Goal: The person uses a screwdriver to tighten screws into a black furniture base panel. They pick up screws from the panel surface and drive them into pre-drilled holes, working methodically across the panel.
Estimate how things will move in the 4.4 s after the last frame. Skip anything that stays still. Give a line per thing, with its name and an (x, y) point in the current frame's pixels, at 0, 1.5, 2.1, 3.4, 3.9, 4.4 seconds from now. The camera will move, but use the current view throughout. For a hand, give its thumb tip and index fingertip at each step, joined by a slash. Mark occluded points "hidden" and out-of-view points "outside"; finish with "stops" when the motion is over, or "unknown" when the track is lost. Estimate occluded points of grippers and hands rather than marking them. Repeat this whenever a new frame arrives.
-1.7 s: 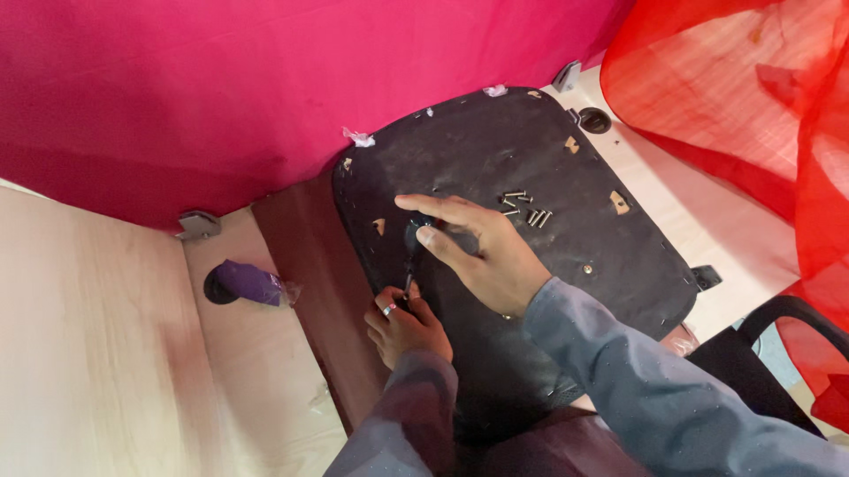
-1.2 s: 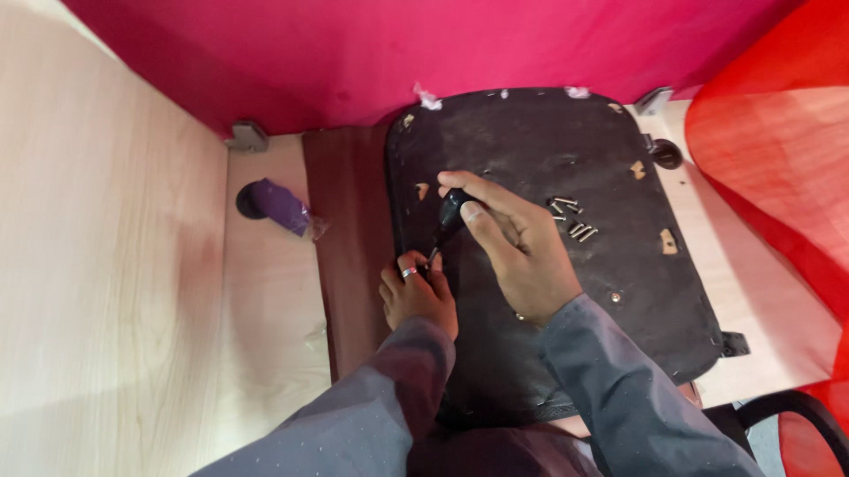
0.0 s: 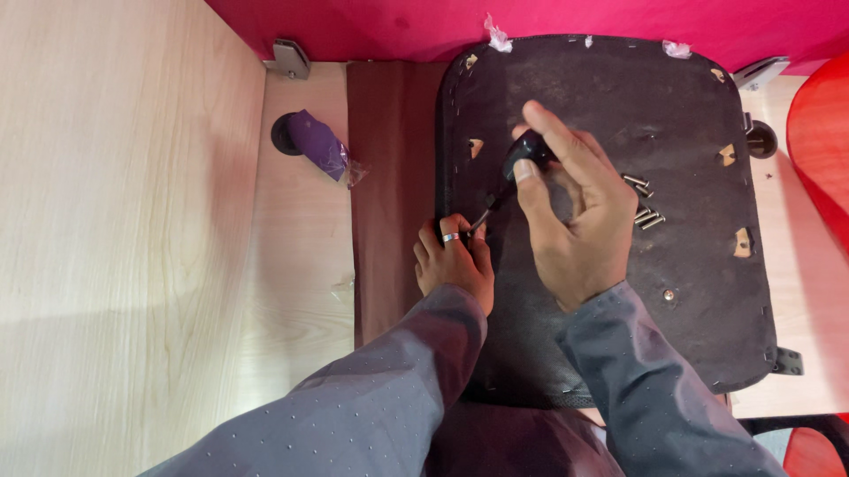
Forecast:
right hand: (525, 176)/(534, 121) (511, 160)/(528, 118) (548, 152)/(552, 104) (502, 156)/(514, 109) (533, 131)/(534, 114) (535, 140)/(544, 100)

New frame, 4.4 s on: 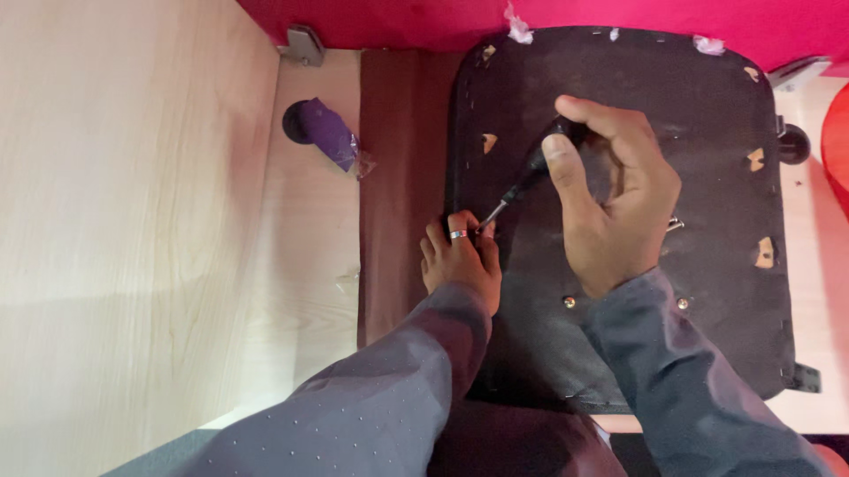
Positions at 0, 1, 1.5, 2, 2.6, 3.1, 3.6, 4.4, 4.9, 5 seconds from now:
black-handled screwdriver: (521, 184) (524, 185) (521, 187) (517, 180) (524, 182) (515, 178) (505, 179) (523, 188) (526, 194) (528, 194)
right hand: (553, 143)/(564, 101) (545, 163)/(542, 115) (564, 162)/(547, 112) (555, 147)/(539, 104) (571, 145)/(572, 107) (544, 138)/(545, 91) (521, 150)/(519, 98) (541, 161)/(555, 123) (556, 168)/(567, 124) (549, 166)/(567, 120)

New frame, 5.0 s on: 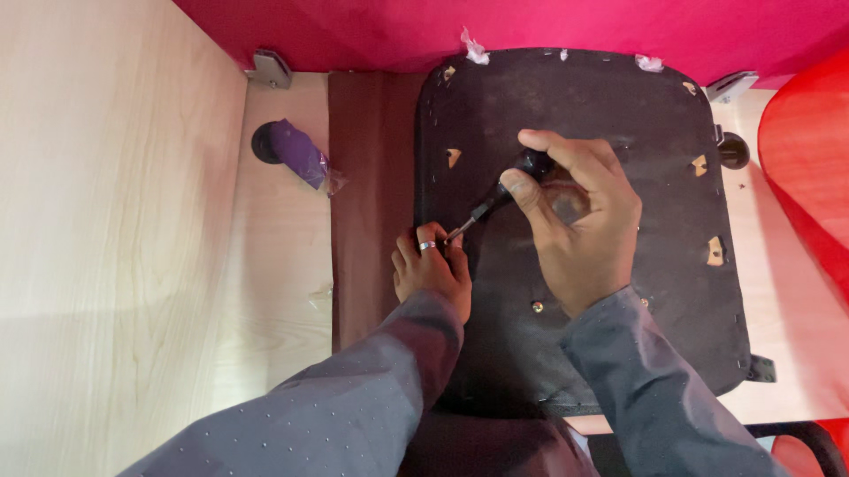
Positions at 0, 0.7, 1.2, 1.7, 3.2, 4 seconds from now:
black-handled screwdriver: (492, 201) (478, 196) (476, 187) (475, 184) (474, 178) (489, 178)
right hand: (510, 175)/(523, 131) (498, 190)/(500, 131) (496, 171)/(500, 113) (490, 153)/(494, 104) (502, 146)/(502, 112) (524, 150)/(526, 95)

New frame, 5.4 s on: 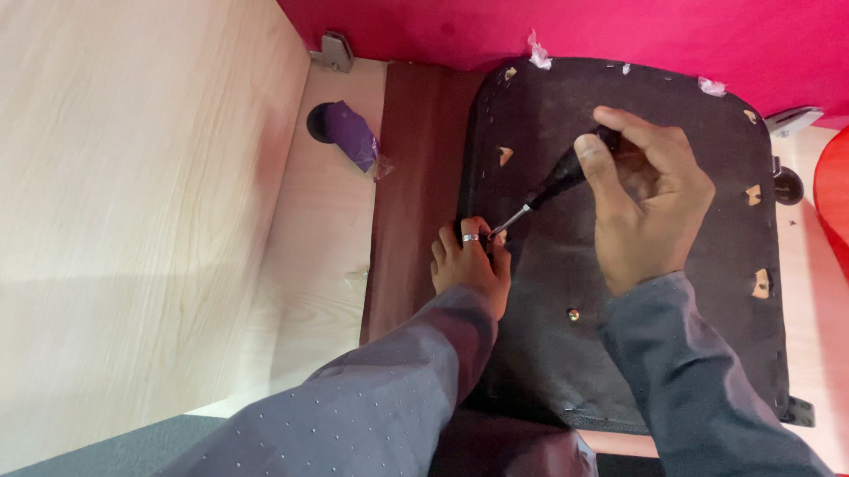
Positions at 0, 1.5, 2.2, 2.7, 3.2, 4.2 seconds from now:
black-handled screwdriver: (549, 189) (549, 198) (539, 204) (541, 197) (597, 179) (848, 304)
left hand: (499, 241)/(482, 232) (501, 239)/(465, 206) (504, 248)/(496, 227) (502, 239)/(492, 234) (500, 240)/(492, 237) (666, 250)/(671, 222)
right hand: (593, 152)/(601, 125) (576, 179)/(603, 137) (549, 197)/(549, 151) (543, 192)/(566, 141) (599, 152)/(678, 114) outside

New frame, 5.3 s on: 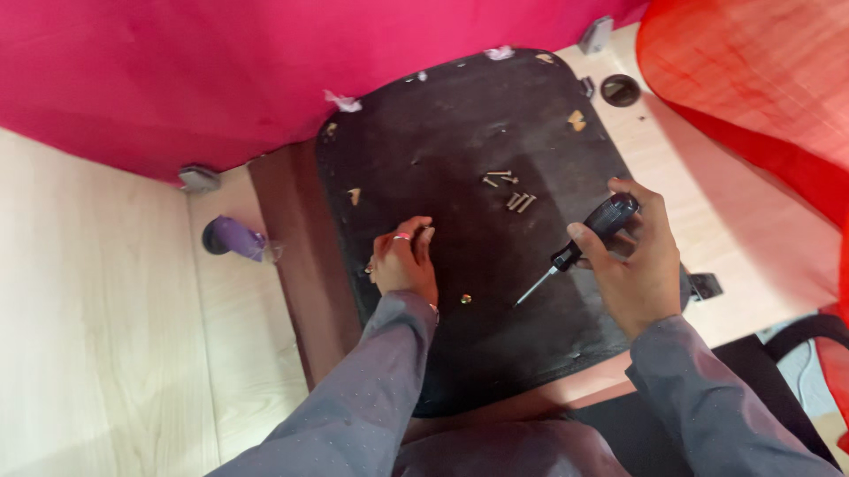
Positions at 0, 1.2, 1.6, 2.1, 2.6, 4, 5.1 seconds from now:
black-handled screwdriver: (574, 250) (451, 207) (394, 178) (337, 138) (331, 142) (308, 135) (298, 151)
small metal screw: hidden (358, 196) (353, 190) (334, 191) stops
left hand: (427, 228)/(425, 221) (363, 199)/(359, 189) (358, 191)/(356, 184) (354, 192)/(335, 163) (354, 193)/(336, 165) (354, 191)/(348, 181) (357, 192)/(352, 184)
right hand: (575, 231)/(610, 186) (450, 186)/(477, 124) (390, 157)/(405, 89) (339, 124)/(341, 58) (330, 129)/(329, 74) (311, 100)/(280, 50) (291, 133)/(274, 85)

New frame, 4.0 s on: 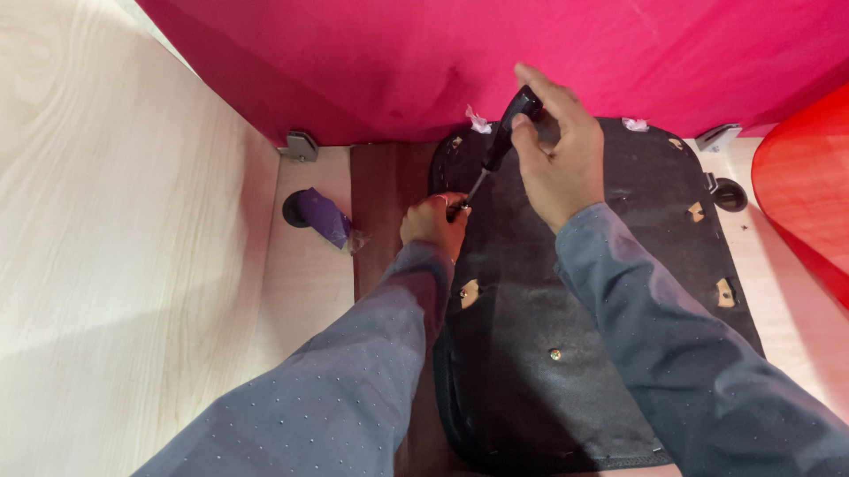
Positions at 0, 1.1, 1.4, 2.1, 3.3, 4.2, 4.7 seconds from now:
black-handled screwdriver: (497, 150) (483, 162) (482, 157) (469, 159) (483, 151) (468, 159) (472, 159)
right hand: (514, 118)/(514, 66) (482, 143)/(493, 95) (486, 131)/(487, 81) (473, 141)/(459, 96) (500, 125)/(498, 68) (475, 140)/(473, 99) (478, 124)/(469, 77)

